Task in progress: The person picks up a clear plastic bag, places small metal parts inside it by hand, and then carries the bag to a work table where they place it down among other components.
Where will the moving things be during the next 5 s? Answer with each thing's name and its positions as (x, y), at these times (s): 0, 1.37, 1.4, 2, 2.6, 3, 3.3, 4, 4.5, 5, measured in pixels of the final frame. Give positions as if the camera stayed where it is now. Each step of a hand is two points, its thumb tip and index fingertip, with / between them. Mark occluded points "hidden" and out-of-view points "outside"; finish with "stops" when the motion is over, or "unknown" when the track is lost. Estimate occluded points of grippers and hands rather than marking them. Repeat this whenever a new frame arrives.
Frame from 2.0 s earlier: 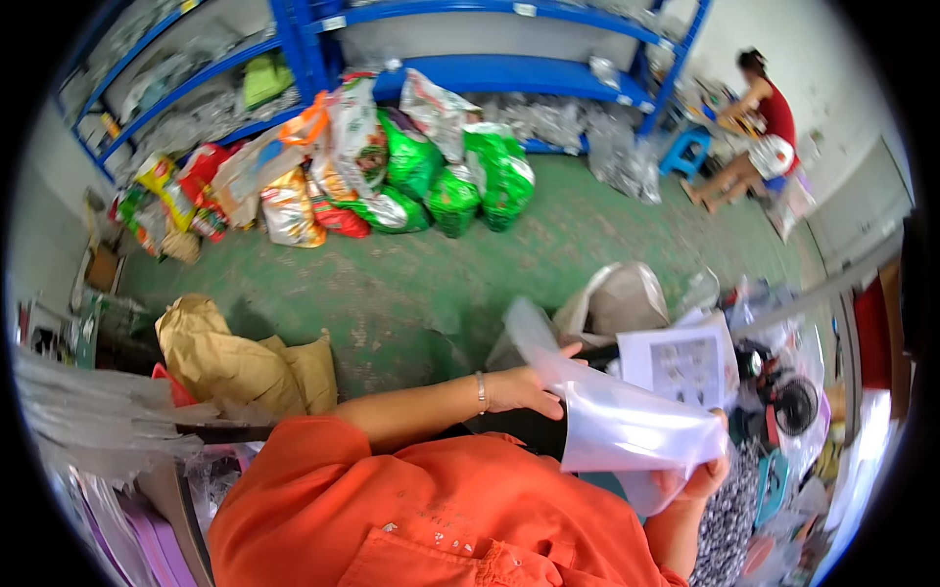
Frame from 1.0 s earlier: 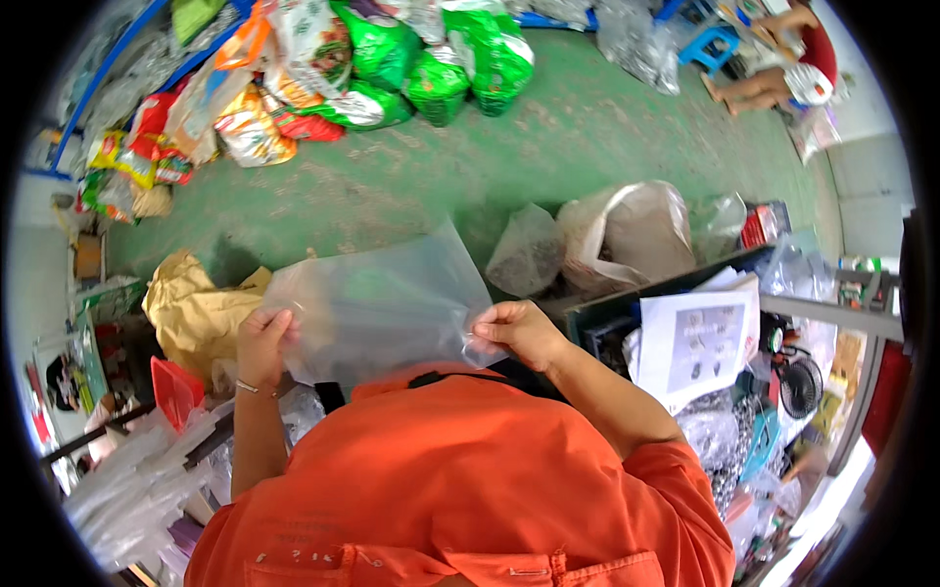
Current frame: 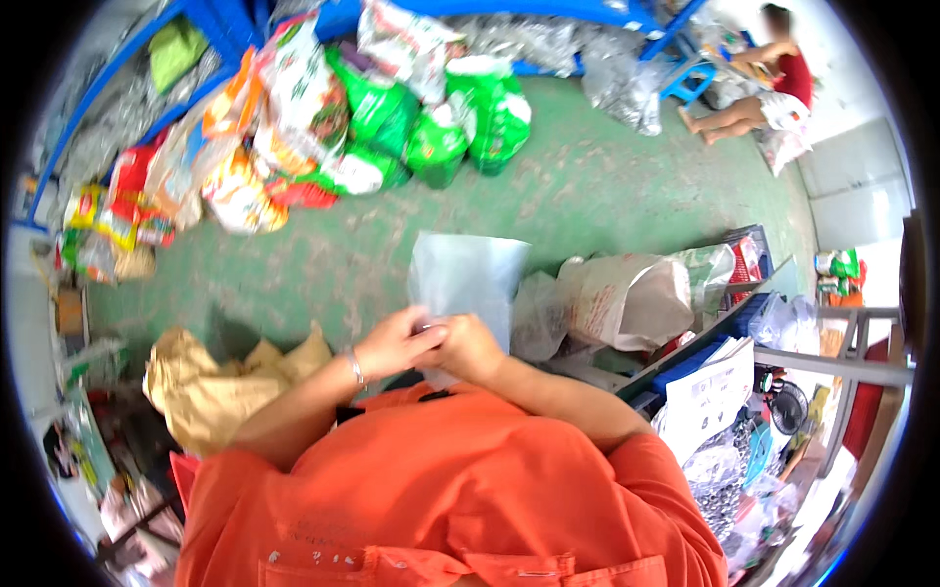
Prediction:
medium clear plastic bag: (464, 293) (610, 37) (618, 38) (645, 16) outside outside outside outside outside outside
left hand: (440, 330)/(431, 333) (590, 4)/(594, 5) (597, 5)/(599, 7) outside outside outside outside outside outside outside
right hand: (410, 360)/(426, 339) (660, 48)/(658, 50) (663, 45)/(660, 46) (659, 28)/(657, 27) outside outside outside outside outside outside

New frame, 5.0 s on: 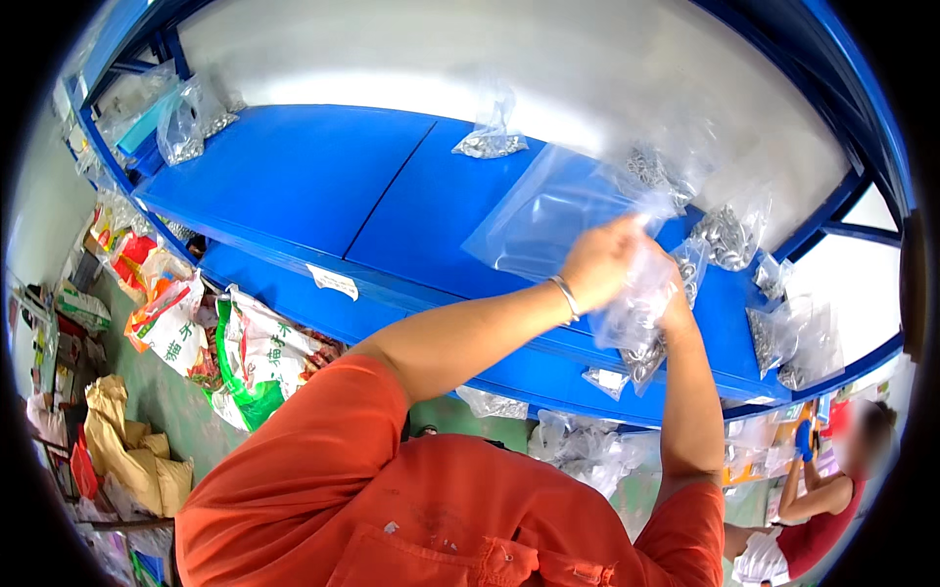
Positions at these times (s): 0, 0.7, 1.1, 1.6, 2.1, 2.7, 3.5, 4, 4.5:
medium clear plastic bag: (566, 217) (693, 214) (621, 211) (611, 205) (656, 271) (652, 246) (666, 236) (666, 236) (621, 213)
large clear plastic bag: (651, 305) (694, 259) (650, 272) (637, 275) (660, 256) (681, 199) (673, 154) (614, 99) (381, 116)
bunch of curved metal parts: (654, 335) (655, 305) (655, 290) (638, 288) (655, 273) (671, 213) (653, 224) (611, 253) (596, 233)
left hand: (640, 240)/(644, 225) (670, 318)/(679, 305) (605, 281)/(602, 249) (608, 309)/(605, 249) (622, 234)/(613, 224) (594, 175)/(593, 182) (597, 32)/(592, 37) outside (296, 183)/(307, 172)
right hand: (627, 265)/(625, 230) (683, 215)/(710, 196) (607, 231)/(639, 185) (668, 306)/(686, 270) (758, 196)/(751, 213) (785, 126)/(788, 131) (800, 140)/(789, 127) (644, 277)/(669, 218) (667, 213)/(665, 239)

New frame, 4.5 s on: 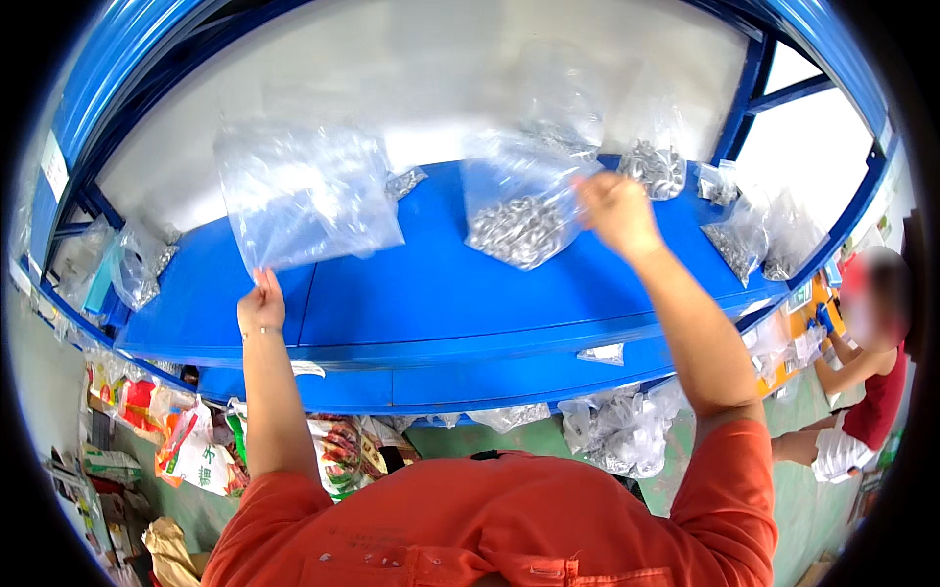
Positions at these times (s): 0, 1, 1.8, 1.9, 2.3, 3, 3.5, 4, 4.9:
medium clear plastic bag: (521, 205) (668, 227) (668, 227) (669, 226) (660, 220) (619, 219) stops
large clear plastic bag: (305, 195) (273, 241) (292, 227) (292, 220) (297, 240) (263, 337) (223, 390) (273, 383) (301, 388)
bunch of curved metal parts: (517, 230) (656, 243) (656, 243) (658, 244) (649, 241) (613, 245) stops
small labeled bag of metal parts: (404, 178) (404, 178) (404, 178) (404, 178) (404, 178) (404, 178) (407, 172) (519, 257) (541, 248)
left hand: (253, 284)/(259, 270) (212, 320)/(220, 321) (331, 286)/(292, 255) (334, 287)/(305, 257) (278, 302)/(271, 285) (164, 386)/(167, 366) (216, 425)/(224, 410) (349, 377)/(362, 372) (359, 409)/(375, 399)
right hand: (575, 181)/(586, 207) (444, 256)/(429, 233) (687, 145)/(701, 132) (685, 191)/(692, 180) (678, 145)/(680, 129) (379, 341)/(361, 316) (418, 133)/(429, 138) (583, 176)/(577, 177) (577, 235)/(583, 226)

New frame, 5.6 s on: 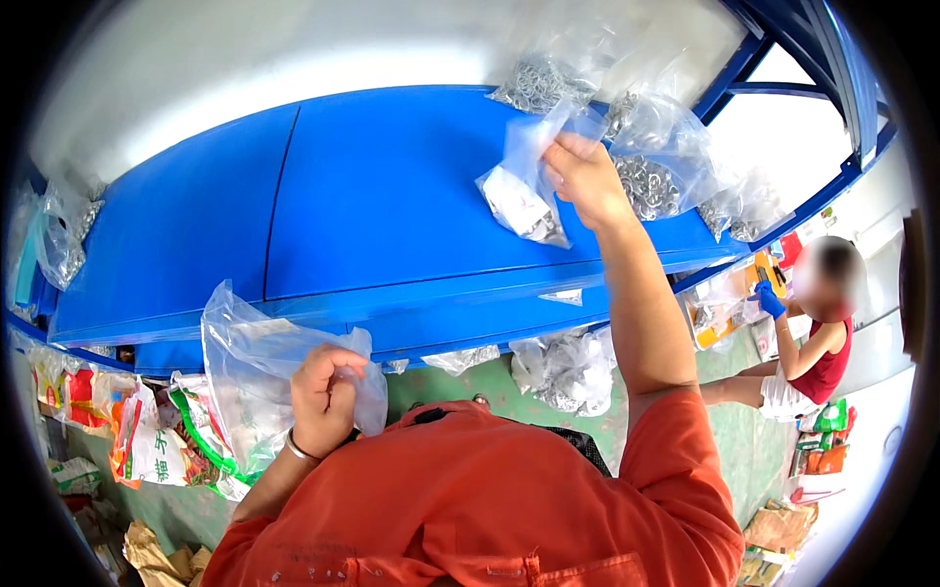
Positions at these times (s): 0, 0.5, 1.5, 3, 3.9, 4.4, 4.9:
large clear plastic bag: (267, 374) (265, 375) (262, 392) (266, 386) (267, 385) (277, 385) (305, 379)
small labeled bag of metal parts: (529, 185) (496, 171) (485, 190) (487, 205) (501, 210) (506, 217) (523, 211)
left hand: (341, 380)/(363, 366) (334, 392)/(350, 379) (347, 389)/(357, 385) (353, 388)/(364, 388) (349, 387)/(362, 386) (360, 387)/(371, 387) (382, 386)/(399, 385)
right hand: (543, 141)/(533, 153) (557, 138)/(590, 101) (548, 194)/(527, 169) (527, 215)/(493, 202) (517, 224)/(523, 219) (517, 231)/(516, 221) (586, 256)/(587, 243)

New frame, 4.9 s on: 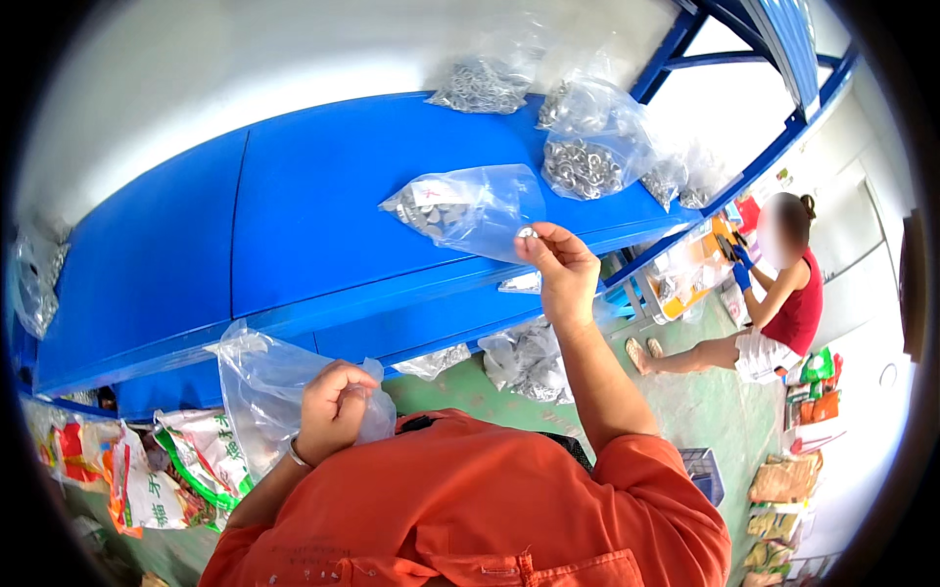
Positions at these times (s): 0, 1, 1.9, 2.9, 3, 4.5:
large clear plastic bag: (279, 393) (375, 356) (431, 346) (430, 344) (430, 346) (398, 364)
small flat metal part: (526, 233) (500, 350) (546, 356) (546, 357) (546, 357) hidden
left hand: (353, 391)/(370, 388) (488, 363)/(494, 342) (537, 364)/(541, 351) (535, 366)/(541, 349) (536, 366)/(541, 349) (510, 371)/(516, 360)
right hand: (532, 240)/(532, 227) (507, 363)/(508, 343) (548, 366)/(549, 347) (549, 365)/(544, 358) (549, 365)/(543, 361) (535, 220)/(524, 213)

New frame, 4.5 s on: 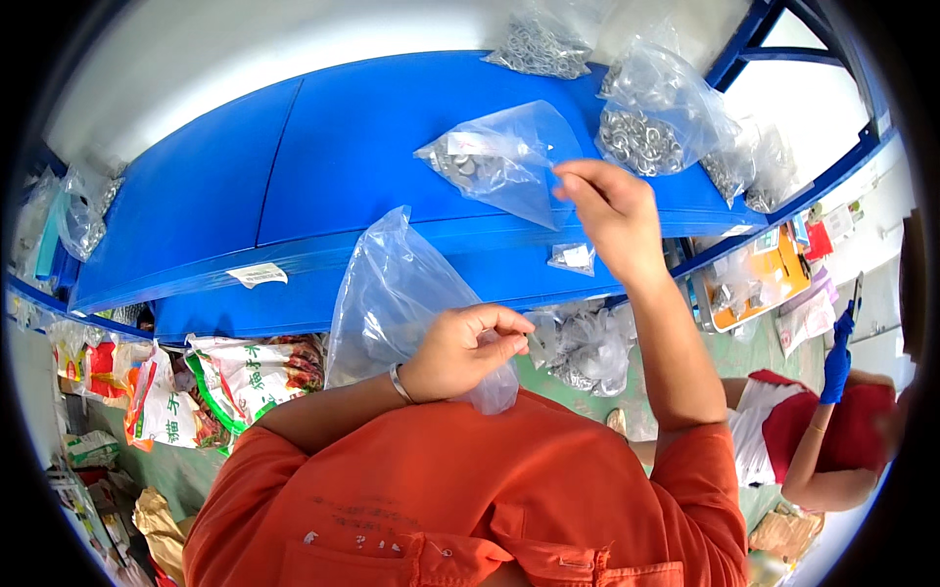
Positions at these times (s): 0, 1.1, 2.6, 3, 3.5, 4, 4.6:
large clear plastic bag: (404, 311) (375, 319) (436, 306) (429, 302) (420, 303) stops
small flat metal part: hidden hidden (553, 313) (543, 309) (537, 312) stops
left hand: (520, 341)/(529, 331) outside (540, 318)/(539, 321) (526, 315)/(530, 316) (522, 315)/(524, 322) (523, 316)/(524, 316) (523, 322)/(526, 312)
right hand: (569, 180)/(560, 172) (530, 184)/(528, 165) (550, 325)/(554, 300) (540, 321)/(542, 297) (533, 327)/(534, 311) (533, 330)/(534, 319) (533, 327)/(540, 315)

